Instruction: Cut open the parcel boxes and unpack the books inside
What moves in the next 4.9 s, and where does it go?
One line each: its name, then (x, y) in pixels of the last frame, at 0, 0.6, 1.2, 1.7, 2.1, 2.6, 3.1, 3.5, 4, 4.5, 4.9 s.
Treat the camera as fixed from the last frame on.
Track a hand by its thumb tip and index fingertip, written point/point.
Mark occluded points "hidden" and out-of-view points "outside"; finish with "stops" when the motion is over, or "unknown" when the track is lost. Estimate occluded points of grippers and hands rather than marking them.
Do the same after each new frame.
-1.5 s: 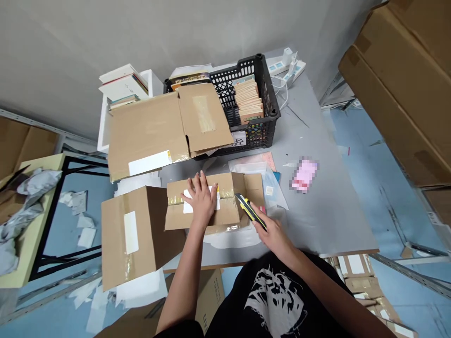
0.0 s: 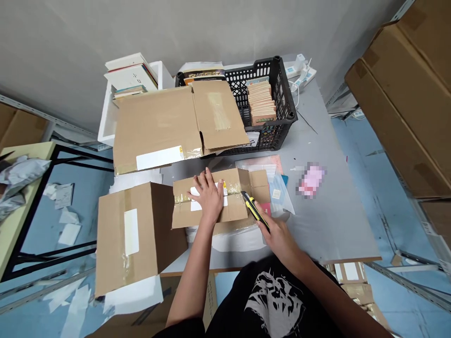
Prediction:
small cardboard box with white and yellow label: (215, 199) (215, 200) (215, 200) (215, 201) (212, 204) (214, 217) (219, 217) (220, 221) (222, 231) (218, 236) (220, 241)
yellow and black utility knife: (255, 211) (255, 214) (255, 221) (256, 230) (296, 209) (280, 212) (279, 250) stops
right hand: (260, 221)/(254, 203) (261, 227)/(255, 209) (258, 233)/(255, 214) (261, 244)/(257, 225) (302, 224)/(294, 205) (276, 215)/(274, 196) (235, 210)/(227, 189) (234, 211)/(227, 194) (244, 213)/(237, 207) (209, 225)/(200, 213) (222, 214)/(213, 204)

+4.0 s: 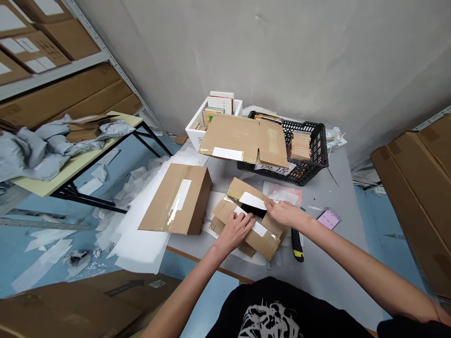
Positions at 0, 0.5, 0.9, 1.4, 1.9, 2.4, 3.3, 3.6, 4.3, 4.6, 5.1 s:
small cardboard box with white and yellow label: (250, 218) (246, 221) (248, 223) (251, 239) (249, 242) (253, 243) (252, 244) (255, 245) stops
left hand: (247, 226)/(255, 219) (242, 228)/(248, 223) (241, 233)/(250, 227) (249, 234)/(244, 214) (239, 221)/(225, 207) (228, 218)/(228, 211) (248, 206)/(247, 198) (250, 208)/(252, 206) (254, 214)/(258, 211) stops
right hand: (273, 210)/(266, 205) (246, 207)/(239, 198) (259, 202)/(252, 195) (264, 223)/(259, 210) (259, 232)/(255, 217) (284, 231)/(275, 217) (268, 208)/(266, 197) (275, 206)/(269, 200) (268, 210)/(268, 196) (267, 209)/(263, 198) (266, 203)/(264, 201)

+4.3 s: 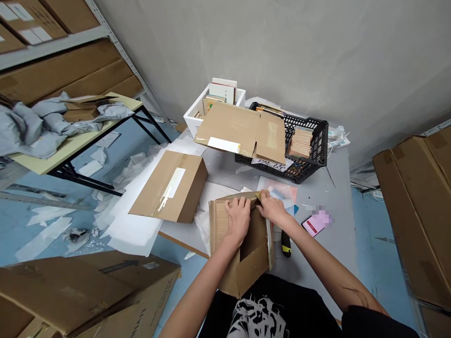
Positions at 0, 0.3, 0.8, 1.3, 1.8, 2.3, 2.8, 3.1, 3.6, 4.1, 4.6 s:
small cardboard box with white and yellow label: (243, 244) (242, 243) (243, 241) (247, 237) (244, 230) (230, 214) (217, 221) (221, 213) (209, 220) (212, 217) (196, 235)
left hand: (244, 208)/(248, 205) (244, 207)/(247, 205) (242, 208)/(246, 205) (242, 210)/(248, 206) (233, 192)/(238, 185) (235, 244)/(226, 256) (227, 206)/(222, 205) (202, 204)/(200, 201) (151, 244)/(153, 242) (166, 224)/(154, 220) (142, 263)/(138, 266)
right hand: (259, 205)/(261, 191) (257, 204)/(256, 193) (257, 198)/(256, 196) (275, 186)/(268, 190) (276, 205)/(273, 201) (270, 195)/(268, 192) (258, 210)/(256, 202) (258, 223)/(255, 210) (228, 262)/(205, 248) (206, 272)/(202, 249) (245, 213)/(247, 202)

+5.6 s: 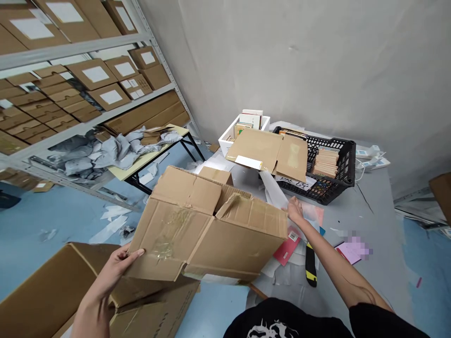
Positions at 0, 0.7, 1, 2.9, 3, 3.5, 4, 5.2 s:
small cardboard box with white and yellow label: (210, 230) (262, 220) (269, 210) (262, 152) stops
taped cardboard box with white label: (215, 176) (215, 176) (215, 176) (215, 176) (215, 176) (215, 176) (215, 176) (214, 196)
translucent white foam strip: (275, 192) hidden hidden (262, 182) stops
left hand: (145, 251)/(144, 251) (212, 204)/(207, 200) (258, 177)/(254, 153) (227, 155)/(222, 148) (227, 153)/(220, 146) (229, 150)/(225, 146) (229, 154)/(226, 151) (205, 195)/(202, 192)
right hand: (280, 202)/(284, 198) (315, 200)/(314, 190) (321, 199)/(317, 191) unknown

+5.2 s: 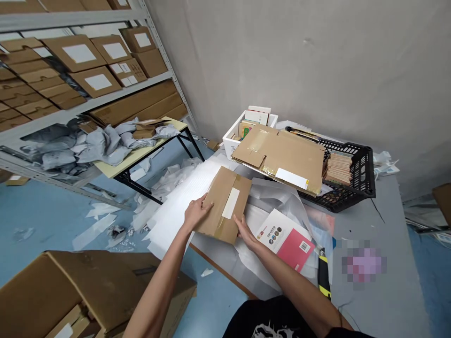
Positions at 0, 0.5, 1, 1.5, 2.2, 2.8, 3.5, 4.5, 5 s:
taped cardboard box with white label: (225, 206) (270, 243) (286, 252) (289, 254) (291, 253) (288, 245) (283, 238) (283, 252) (280, 253)
yellow and black utility knife: (323, 274) (323, 274) (323, 274) (325, 271) (345, 282) (290, 233) (286, 229) (284, 263) (286, 228)
left hand: (211, 202)/(207, 197) (252, 245)/(245, 220) (255, 270)/(248, 237) (260, 264)/(256, 239) (264, 256)/(253, 232) (269, 253)/(262, 231) (268, 251)/(261, 229) (263, 247)/(259, 229) (260, 246)/(257, 228)
right hand: (235, 215)/(238, 211) (277, 264)/(277, 250) (287, 293)/(300, 262) (331, 276)/(330, 270) (347, 273)/(347, 268) (298, 240)/(299, 220) (291, 246)/(290, 220) (297, 284)/(291, 256) (292, 247)/(291, 225)

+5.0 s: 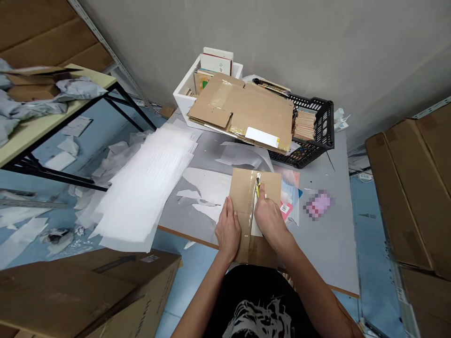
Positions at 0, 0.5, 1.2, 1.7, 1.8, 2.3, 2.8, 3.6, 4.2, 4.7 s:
taped cardboard box with white label: (254, 216) (254, 215) (264, 220) (265, 222) (264, 223) (263, 228) (229, 222) (219, 207) stops
yellow and black utility knife: (258, 191) (253, 208) (254, 261) (254, 281) (250, 291) (307, 242) (269, 234) (233, 170) (226, 170) (228, 170)
left hand: (234, 213)/(229, 197) (234, 212)/(229, 196) (238, 211)/(235, 195) (239, 210)/(236, 198) (239, 210)/(236, 198) (242, 210)/(234, 198) (218, 195)/(205, 188) (179, 208)/(180, 204) (186, 198)/(188, 198) (187, 197)/(190, 198)
right hand: (265, 207)/(263, 186) (263, 221)/(260, 200) (265, 278)/(259, 251) (253, 318)/(251, 272) (252, 333)/(249, 281) (304, 238)/(296, 231) (264, 230)/(257, 220) (245, 187)/(230, 173) (252, 185)/(232, 173) (258, 194)/(232, 175)

